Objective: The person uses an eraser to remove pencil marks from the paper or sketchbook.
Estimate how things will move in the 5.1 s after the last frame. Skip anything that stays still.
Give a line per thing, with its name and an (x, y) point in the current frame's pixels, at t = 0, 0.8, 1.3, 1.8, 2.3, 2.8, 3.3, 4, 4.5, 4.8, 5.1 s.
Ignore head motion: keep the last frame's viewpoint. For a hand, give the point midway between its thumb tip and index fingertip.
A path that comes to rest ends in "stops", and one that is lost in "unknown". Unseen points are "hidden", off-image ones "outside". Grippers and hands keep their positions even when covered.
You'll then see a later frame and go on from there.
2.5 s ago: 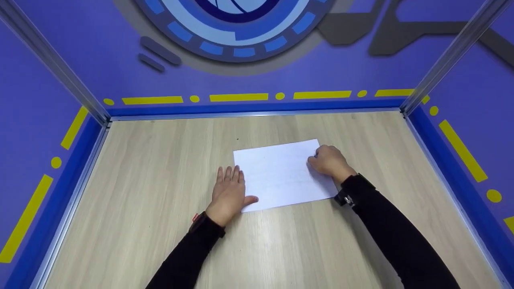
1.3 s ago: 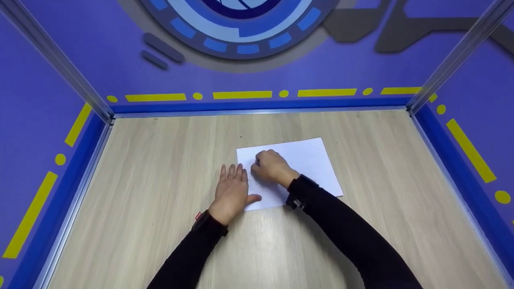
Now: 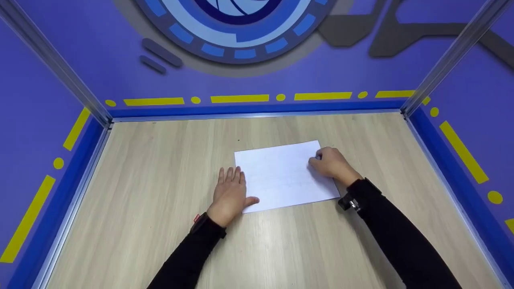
small blue eraser: (318, 157) (253, 160) (304, 152) (309, 152) (306, 151) (255, 157) (266, 154) (316, 149) (315, 149) (295, 156) (256, 166)
right hand: (317, 166) (256, 169) (303, 163) (310, 162) (304, 161) (257, 167) (268, 162) (315, 155) (316, 157) (295, 165) (258, 177)

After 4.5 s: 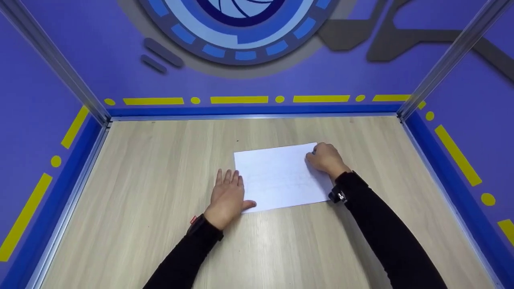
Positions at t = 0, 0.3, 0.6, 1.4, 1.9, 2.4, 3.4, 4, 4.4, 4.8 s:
small blue eraser: (313, 151) (294, 157) (255, 166) (268, 167) (306, 163) (324, 163) (256, 169) (313, 165) (325, 165) (311, 167)
right hand: (314, 159) (294, 166) (256, 177) (270, 177) (308, 173) (324, 173) (259, 177) (313, 175) (325, 174) (312, 177)

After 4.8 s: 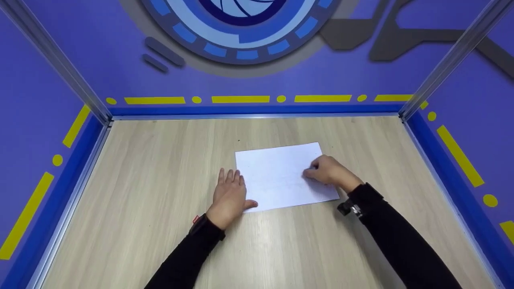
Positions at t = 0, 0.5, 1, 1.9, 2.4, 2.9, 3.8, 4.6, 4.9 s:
small blue eraser: (312, 167) (257, 165) (264, 166) (328, 163) (287, 165) (252, 168) (321, 163) (274, 169) (253, 171)
right hand: (313, 177) (259, 176) (266, 175) (329, 172) (288, 174) (255, 178) (321, 172) (275, 179) (255, 181)

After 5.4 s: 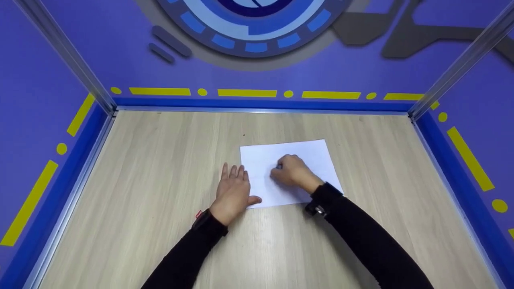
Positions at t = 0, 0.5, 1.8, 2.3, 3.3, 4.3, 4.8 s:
small blue eraser: (279, 166) (331, 166) (257, 166) (304, 163) (312, 167) (267, 168) (313, 167)
right hand: (280, 176) (329, 175) (260, 177) (306, 174) (312, 176) (270, 179) (314, 177)

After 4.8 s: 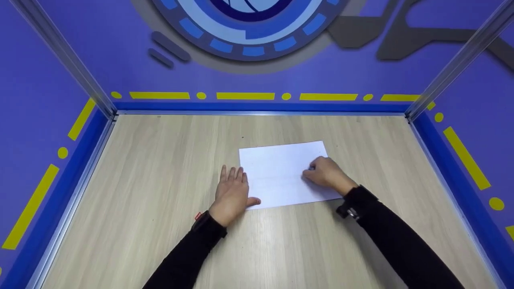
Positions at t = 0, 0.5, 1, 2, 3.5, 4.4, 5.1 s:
small blue eraser: (312, 168) (329, 168) (290, 167) (299, 169) (268, 166) (308, 169) (329, 170)
right hand: (312, 178) (329, 178) (290, 177) (299, 178) (271, 177) (310, 179) (328, 180)

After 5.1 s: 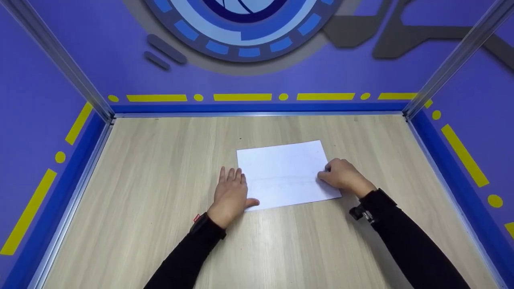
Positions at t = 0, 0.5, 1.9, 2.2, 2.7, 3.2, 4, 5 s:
small blue eraser: (327, 169) (288, 172) (328, 171) (329, 172) (288, 174) (259, 177) (330, 172) (288, 176)
right hand: (326, 180) (290, 181) (328, 182) (328, 181) (290, 183) (263, 188) (329, 182) (290, 186)

